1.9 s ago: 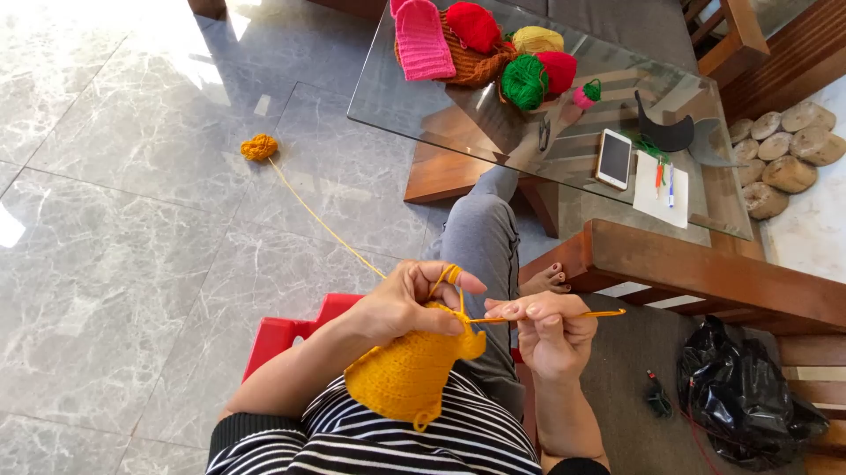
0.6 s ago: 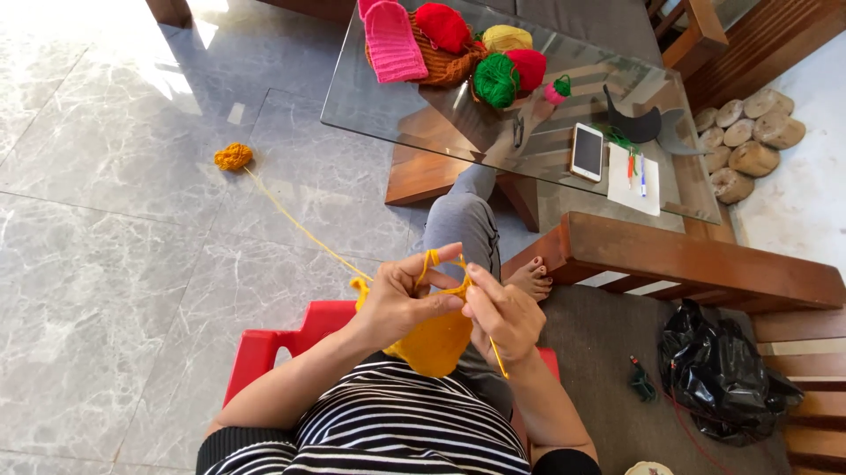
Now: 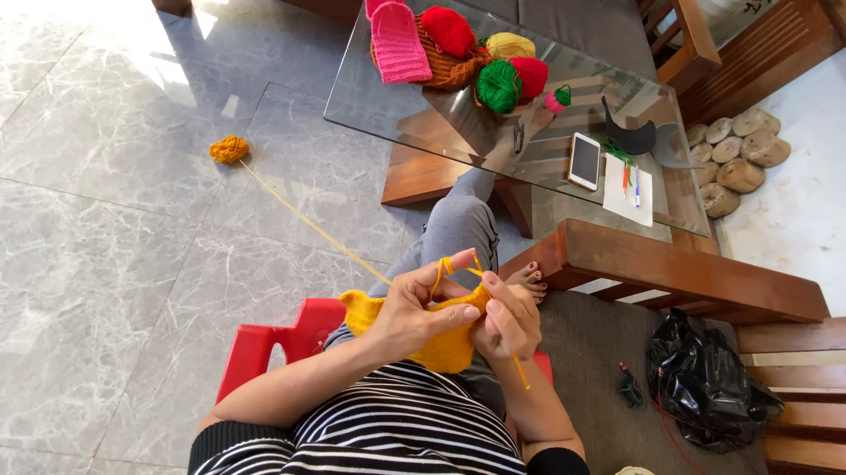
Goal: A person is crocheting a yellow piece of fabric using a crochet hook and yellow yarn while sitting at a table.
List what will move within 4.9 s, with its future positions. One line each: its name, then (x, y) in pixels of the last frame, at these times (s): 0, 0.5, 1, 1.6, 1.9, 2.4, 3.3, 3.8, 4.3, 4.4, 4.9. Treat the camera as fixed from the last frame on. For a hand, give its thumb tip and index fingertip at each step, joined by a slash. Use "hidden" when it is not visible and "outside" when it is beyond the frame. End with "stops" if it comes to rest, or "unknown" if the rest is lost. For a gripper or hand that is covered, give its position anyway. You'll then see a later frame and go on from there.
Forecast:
yellow crocheted fabric piece: (434, 338) (430, 343) (427, 343) (428, 340) (430, 339) (425, 332) (422, 340) (422, 342) (417, 347) stops
orange crochet hook: (502, 326) (530, 289) (529, 291) (535, 303) (534, 306) (481, 326) (531, 314) (508, 309) (492, 317) (506, 309) (530, 300)
left hand: (480, 316)/(473, 251) (460, 314)/(468, 279) (448, 310)/(457, 289) (443, 307)/(459, 290) (444, 307)/(465, 290) (462, 291)/(469, 269) (438, 296)/(442, 288) (465, 311)/(451, 228) (462, 312)/(449, 223) (457, 311)/(448, 229) (452, 310)/(463, 263)
right hand: (486, 327)/(484, 304) (546, 288)/(525, 289) (536, 289)/(519, 293) (535, 301)/(517, 304) (531, 303)/(514, 307) (457, 305)/(459, 297) (529, 307)/(508, 310) (505, 309)/(490, 300) (473, 317)/(465, 300) (500, 313)/(482, 297) (537, 297)/(515, 301)

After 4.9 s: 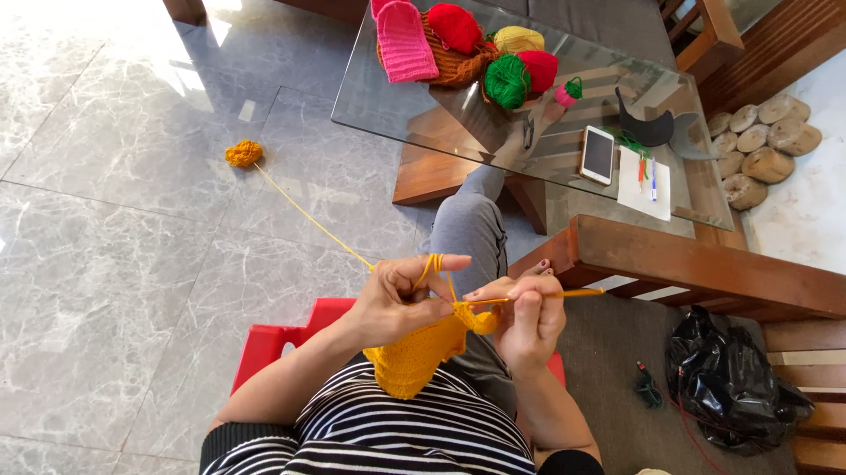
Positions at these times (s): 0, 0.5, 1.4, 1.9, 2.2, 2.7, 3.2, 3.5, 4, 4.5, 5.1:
yellow crocheted fabric piece: (420, 348) (423, 347) (424, 359) (421, 359) (420, 371) (430, 354) (427, 350) (431, 352) (433, 357) stops
orange crochet hook: (531, 298) (518, 305) (504, 320) (540, 321) (547, 325) (547, 345) (549, 338) (548, 347) (544, 355) (527, 349) (483, 331)
left hand: (454, 309)/(464, 262) (466, 318)/(469, 246) (464, 321)/(455, 230) (458, 317)/(457, 234) (451, 333)/(475, 258) (461, 321)/(461, 248) (458, 314)/(464, 307) (460, 314)/(467, 268) (461, 316)/(465, 257) (465, 313)/(445, 233) (464, 310)/(438, 229)
right hand: (538, 295)/(516, 299) (510, 301)/(498, 300) (491, 323)/(473, 308) (539, 326)/(516, 314) (550, 328)/(525, 323) (543, 351)/(519, 331) (541, 335)/(528, 325) (538, 344)/(524, 329) (534, 354)/(519, 338) (520, 346)/(508, 333) (464, 328)/(465, 317)

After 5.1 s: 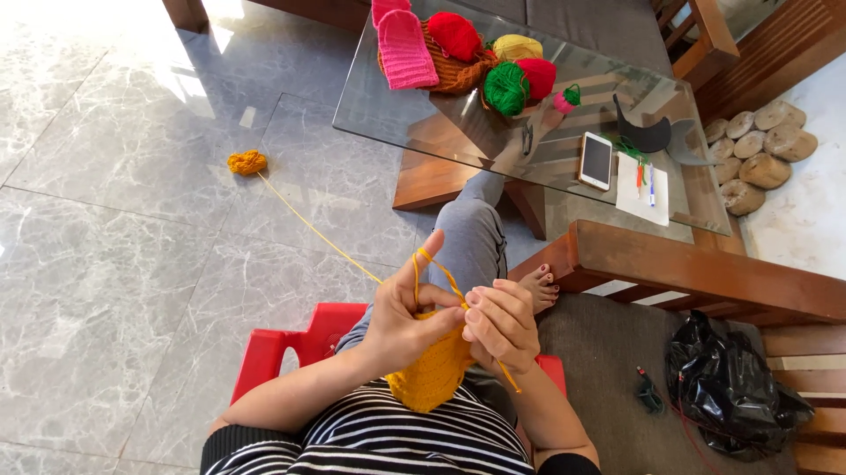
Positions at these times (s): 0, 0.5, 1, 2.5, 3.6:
orange crochet hook: (484, 332) (480, 324) (484, 334) (527, 339) (532, 307)
left hand: (464, 312)/(439, 231) (459, 308)/(426, 223) (455, 302)/(418, 218) (465, 313)/(446, 231) (458, 320)/(476, 269)
right hand: (464, 330)/(465, 319) (464, 323)/(460, 315) (469, 331)/(466, 321) (518, 341)/(502, 325) (547, 305)/(525, 307)

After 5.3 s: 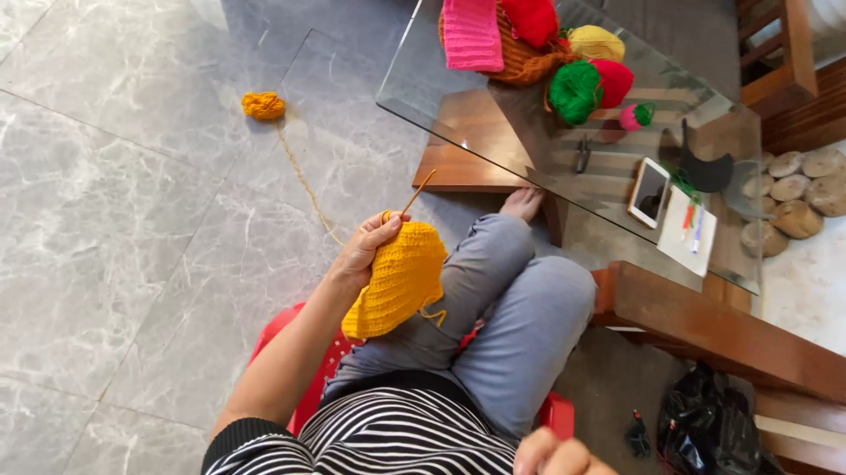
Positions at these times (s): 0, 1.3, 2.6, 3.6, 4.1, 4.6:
yellow crocheted fabric piece: (397, 278) (354, 245) (491, 312) (568, 429) (602, 466) outside
orange crochet hook: (411, 201) (367, 170) (509, 264) (624, 370) (671, 407) (733, 419)
left hand: (399, 220)/(404, 220) (352, 191)/(356, 190) (494, 270)/(493, 269) (543, 393)/(533, 323) (527, 430)/(525, 431) outside

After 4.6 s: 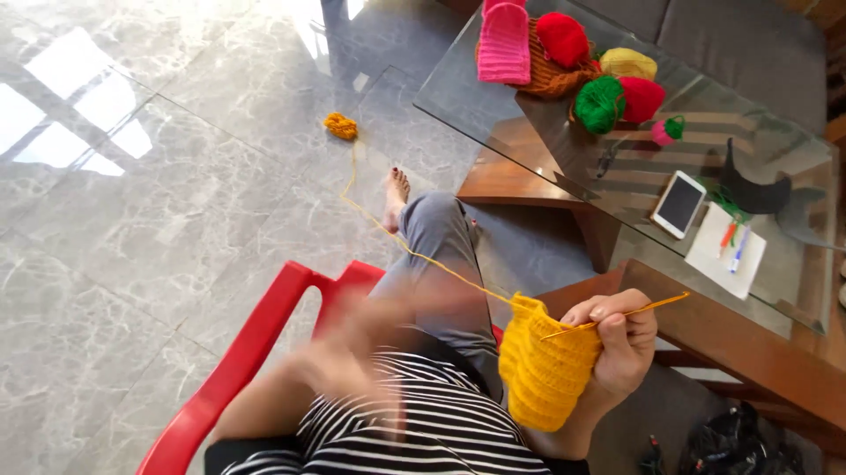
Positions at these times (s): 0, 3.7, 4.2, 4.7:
yellow crocheted fabric piece: (546, 364) hidden (484, 340) (495, 365)
orange crochet hook: (617, 315) hidden (528, 286) (545, 296)
left hand: (393, 309)/(430, 249) (315, 159)/(297, 149) (211, 227)/(233, 169) (413, 313)/(417, 332)

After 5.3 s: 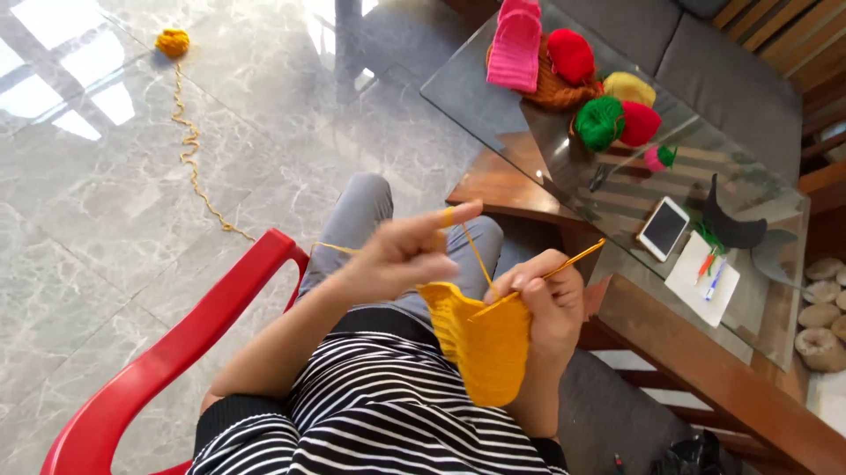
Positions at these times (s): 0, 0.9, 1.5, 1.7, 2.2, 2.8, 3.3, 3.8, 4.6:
yellow crocheted fabric piece: (484, 340) (438, 332) (416, 323) (402, 323) (394, 324) (429, 321) (405, 320) (404, 322) (417, 330)
orange crochet hook: (539, 278) (508, 300) (524, 259) (526, 260) (530, 289) (492, 298) (533, 319) (529, 270) (495, 269)
left hand: (449, 265)/(472, 215) (486, 287)/(483, 224) (459, 292)/(468, 251) (452, 294)/(461, 268) (440, 284)/(453, 270) (480, 265)/(478, 222) (459, 270)/(464, 254) (468, 272)/(468, 244) (478, 278)/(457, 176)
right hand: (533, 277)/(523, 285) (495, 281)/(497, 277) (538, 261)/(523, 257) (531, 263)/(518, 262) (509, 283)/(489, 285) (479, 284)/(485, 277) (525, 306)/(515, 303) (534, 268)/(518, 266) (492, 273)/(487, 271)

